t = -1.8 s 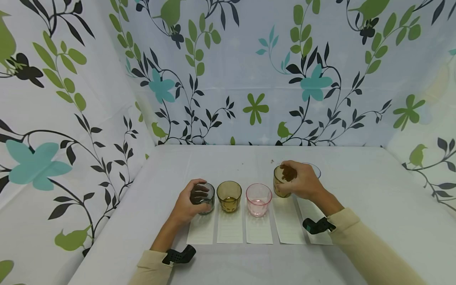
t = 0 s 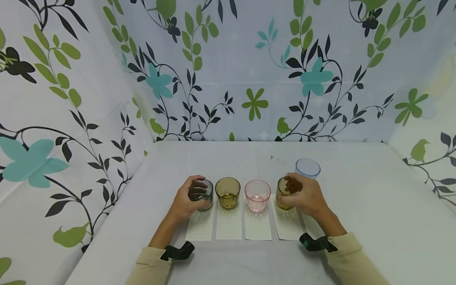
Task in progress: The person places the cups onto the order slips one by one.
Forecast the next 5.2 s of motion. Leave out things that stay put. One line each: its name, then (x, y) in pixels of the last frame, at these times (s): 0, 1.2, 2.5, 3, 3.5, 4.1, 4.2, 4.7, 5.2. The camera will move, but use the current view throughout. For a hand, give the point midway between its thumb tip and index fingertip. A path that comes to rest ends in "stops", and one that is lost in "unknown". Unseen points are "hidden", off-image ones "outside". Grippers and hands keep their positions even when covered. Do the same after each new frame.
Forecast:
right hand: (278, 188) (272, 189) (280, 177) (298, 162) (307, 156) (306, 161) (306, 162) (302, 165) (302, 166)

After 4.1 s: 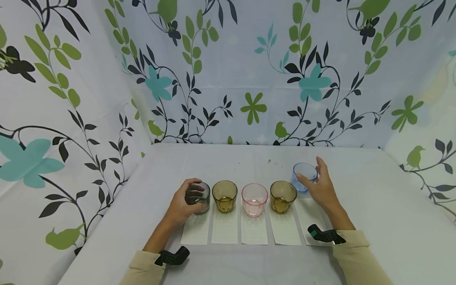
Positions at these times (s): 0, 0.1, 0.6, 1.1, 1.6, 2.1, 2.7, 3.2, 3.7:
blue glass cup: (304, 177) (304, 177) (304, 177) (305, 177) (307, 175) (313, 177) (318, 187) (314, 193) (311, 197)
right hand: (304, 165) (304, 166) (300, 169) (300, 170) (301, 169) (308, 171) (313, 180) (308, 185) (305, 191)

